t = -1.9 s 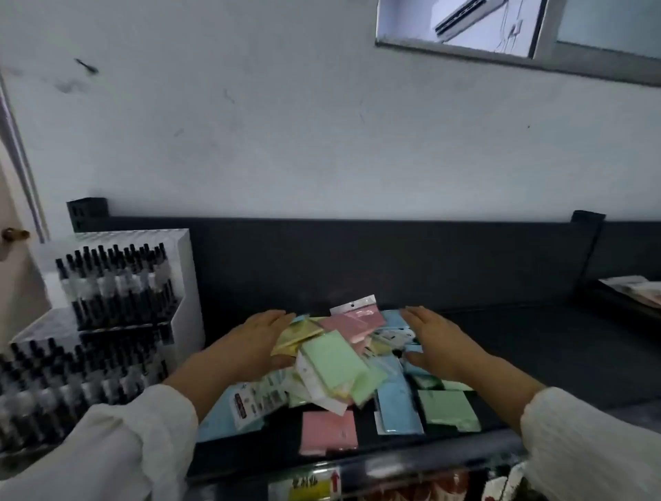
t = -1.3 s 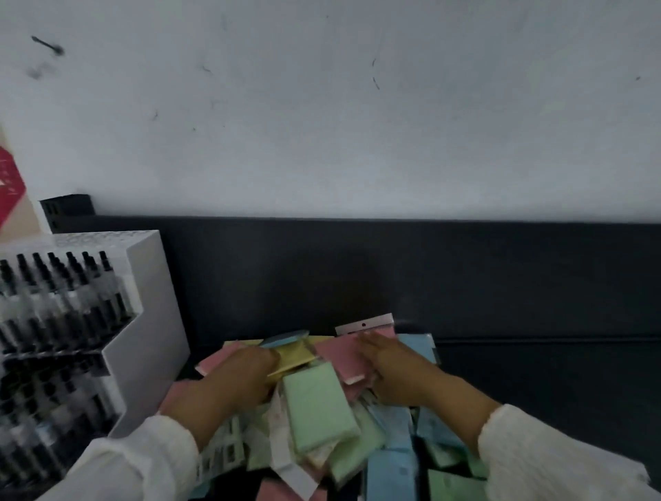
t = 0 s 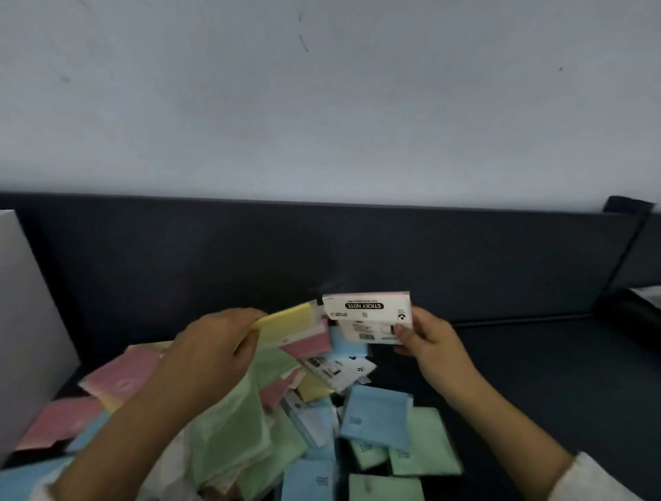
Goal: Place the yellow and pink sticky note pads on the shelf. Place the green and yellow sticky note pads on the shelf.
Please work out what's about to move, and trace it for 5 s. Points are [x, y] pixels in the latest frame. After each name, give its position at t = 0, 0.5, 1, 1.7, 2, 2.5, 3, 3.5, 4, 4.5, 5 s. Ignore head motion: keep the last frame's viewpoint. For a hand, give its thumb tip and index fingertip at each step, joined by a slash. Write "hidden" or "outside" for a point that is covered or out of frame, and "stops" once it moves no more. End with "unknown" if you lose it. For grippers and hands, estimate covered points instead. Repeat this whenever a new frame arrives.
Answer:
yellow sticky note pad: [286, 325] [406, 328] [579, 350] [535, 336] [533, 342] [538, 339] [535, 337] [547, 338] [538, 341] stops
pink sticky note pad: [369, 315] [494, 338] [626, 329] [585, 332] [573, 341] [572, 341] [563, 338] [571, 336] [588, 334] stops
green sticky note pad: [231, 434] [231, 434] [231, 434] [231, 434] [231, 434] [231, 434] [231, 434] [231, 434] [231, 434] [231, 434] [237, 421]
left hand: [256, 329]/[270, 322] [384, 324]/[402, 318] [575, 348]/[585, 336] [533, 375]/[545, 347] [535, 395]/[542, 366] [575, 349]/[546, 340] [567, 347]/[550, 331] [576, 350]/[556, 327] [498, 376]/[473, 350] [350, 418]/[334, 390] [238, 452]/[219, 382]
right hand: [394, 324]/[384, 312] [531, 348]/[524, 339] outside [595, 341]/[586, 334] [601, 343]/[582, 328] [599, 341]/[580, 327] [595, 340]/[574, 324] [623, 341]/[605, 317] [583, 360]/[560, 324] [439, 385]/[422, 341] [305, 392]/[291, 349]

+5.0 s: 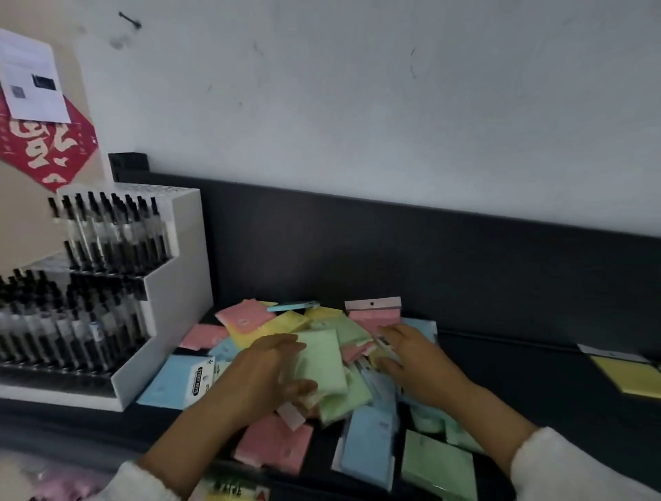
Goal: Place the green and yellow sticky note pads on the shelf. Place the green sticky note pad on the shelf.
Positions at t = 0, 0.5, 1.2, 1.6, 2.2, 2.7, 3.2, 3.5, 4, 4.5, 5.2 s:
green sticky note pad: [319, 363] [319, 364] [216, 316] [223, 316] [377, 339] [539, 380] [591, 399] [585, 390] [555, 372] [546, 369] [564, 367]
yellow sticky note pad with white header: hidden hidden [297, 377] [308, 361] [496, 359] [624, 374] [611, 370] [605, 371] [610, 380] [614, 377] [620, 375]
left hand: [321, 378]/[311, 329] [325, 380]/[323, 339] [201, 321]/[190, 358] [208, 324]/[202, 359] [369, 364]/[379, 344] [550, 398]/[550, 382] [618, 409]/[608, 403] [609, 395]/[606, 391] [535, 383]/[576, 373] [548, 407]/[567, 389] [588, 384]/[572, 371]
right hand: [375, 356]/[367, 320] [366, 347]/[354, 312] [309, 401]/[297, 363] [331, 390]/[324, 382] [532, 374]/[529, 363] outside outside outside [658, 371]/[638, 359] [624, 382]/[611, 359] [634, 382]/[619, 357]

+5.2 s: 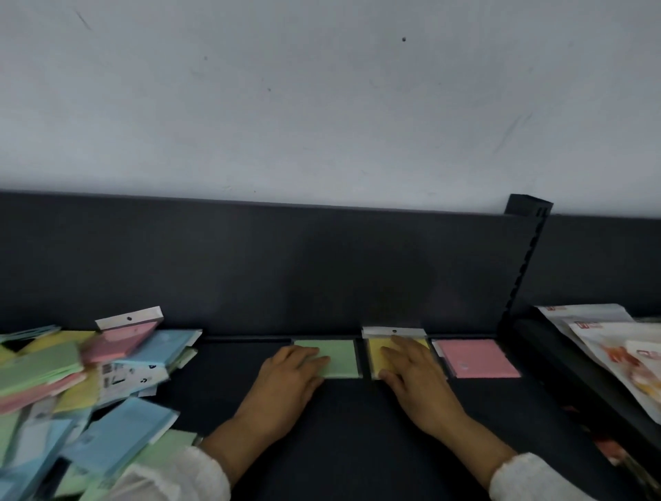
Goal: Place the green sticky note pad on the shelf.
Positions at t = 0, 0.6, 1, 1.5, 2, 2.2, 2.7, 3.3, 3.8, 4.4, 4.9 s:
green sticky note pad: outside outside outside outside outside outside outside [283, 352] [325, 351] [329, 354] [330, 354]
small green sticky note pad: [38, 369] [38, 369] [38, 369] [26, 366] [47, 365] [55, 354] [112, 354] [369, 363] [411, 399] [341, 417] [331, 414]
left hand: [323, 379]/[327, 363] [155, 411]/[170, 374] outside outside outside outside outside [224, 375]/[248, 357] [305, 379]/[319, 355] [307, 367]/[314, 342] [311, 351]/[320, 332]
right hand: [381, 365]/[381, 338] [263, 376]/[253, 337] [55, 443]/[53, 390] outside outside/[23, 366] [26, 359]/[19, 378] [83, 370]/[87, 368] [386, 377]/[385, 385] [436, 420]/[422, 396] [376, 434]/[350, 425] [334, 436]/[329, 405]

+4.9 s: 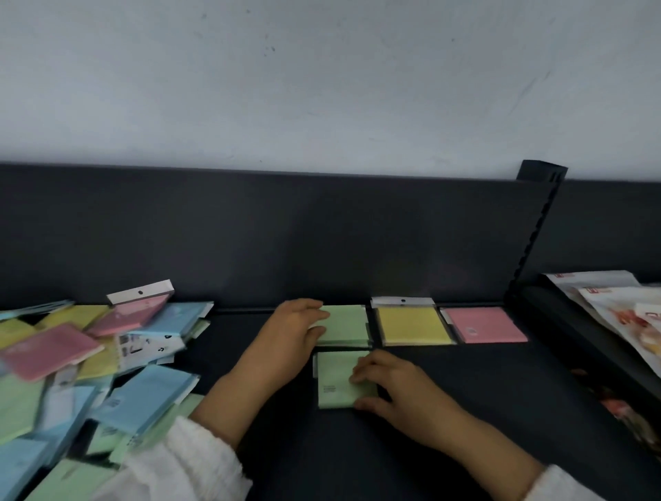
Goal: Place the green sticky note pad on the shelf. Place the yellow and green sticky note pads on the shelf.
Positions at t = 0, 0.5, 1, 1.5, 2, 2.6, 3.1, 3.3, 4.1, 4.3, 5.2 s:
small green sticky note pad: outside outside outside outside outside outside outside [39, 409] [352, 468] [363, 478] [351, 478]
small yellow sticky note pad: [13, 333] [13, 333] [13, 333] [13, 333] [3, 343] outside [97, 366] [205, 380] [467, 481] [457, 476] [484, 476]
left hand: [323, 320]/[331, 302] [261, 369]/[268, 332] outside outside outside outside outside [0, 446]/[39, 398] [363, 495]/[358, 434] outside/[366, 435] [324, 462]/[319, 444]
right hand: [349, 399]/[343, 371] [297, 395]/[285, 362] [73, 422]/[79, 387] outside outside outside [64, 383]/[16, 371] [186, 397]/[155, 382] outside/[462, 480] outside/[455, 492] [378, 449]/[379, 419]

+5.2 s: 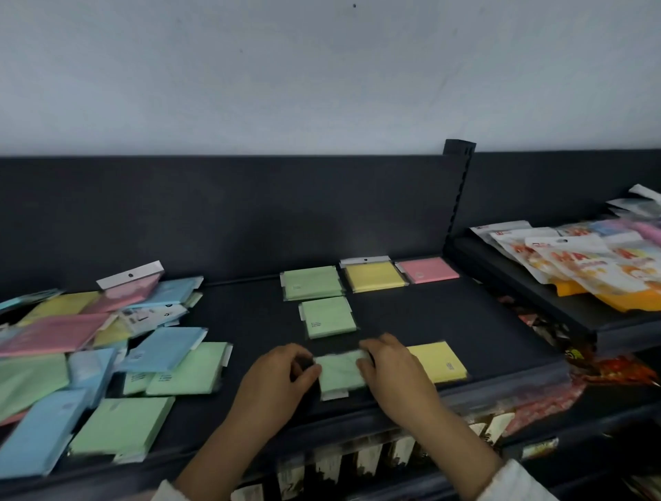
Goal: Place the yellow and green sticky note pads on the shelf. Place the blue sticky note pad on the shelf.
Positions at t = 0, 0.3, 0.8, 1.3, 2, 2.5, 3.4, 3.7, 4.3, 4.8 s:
blue sticky note pad: outside outside outside outside outside outside outside outside [213, 380] [254, 295]
blue sticky note pad: outside outside outside outside outside outside outside [73, 338] [336, 343] [358, 298]
left hand: [321, 363]/[315, 354] [322, 363]/[321, 354] [187, 398]/[193, 394] outside outside outside outside outside [163, 427]/[207, 376] [216, 328]/[238, 309]
right hand: [358, 348]/[357, 333] [358, 349]/[355, 341] [292, 362]/[289, 336] [167, 389]/[167, 359] outside outside outside [78, 337]/[92, 325] [374, 351]/[362, 338] [395, 299]/[381, 293]

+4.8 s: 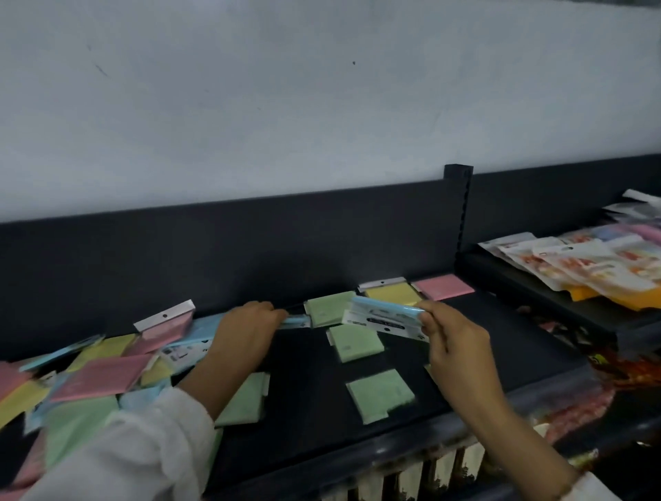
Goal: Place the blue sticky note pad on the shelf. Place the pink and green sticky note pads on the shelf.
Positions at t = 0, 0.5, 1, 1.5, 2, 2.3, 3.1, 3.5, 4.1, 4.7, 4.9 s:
blue sticky note pad: [292, 322] [275, 316] [245, 314] [245, 314] hidden hidden hidden hidden hidden hidden hidden
blue sticky note pad: [387, 317] [337, 278] [270, 287] [278, 322] [278, 320] [269, 319] [278, 319] stops
green sticky note pad with white header: [77, 426] [77, 426] [77, 426] [77, 426] [77, 426] [77, 426] [77, 426] [66, 424] [51, 425] [40, 405] [87, 409]
left hand: [255, 357]/[274, 338] [282, 327]/[279, 324] [205, 299]/[200, 298] [202, 312]/[202, 305] [167, 343]/[170, 340] [135, 379]/[135, 376] outside outside outside outside outside
right hand: [424, 315]/[409, 310] [360, 267]/[350, 266] [283, 270]/[276, 272] [298, 328]/[288, 328] [292, 327]/[294, 329] [269, 326]/[266, 309] [110, 449]/[110, 425] [67, 452]/[81, 429] [49, 447]/[57, 418] [39, 417]/[29, 410] [80, 420]/[81, 420]

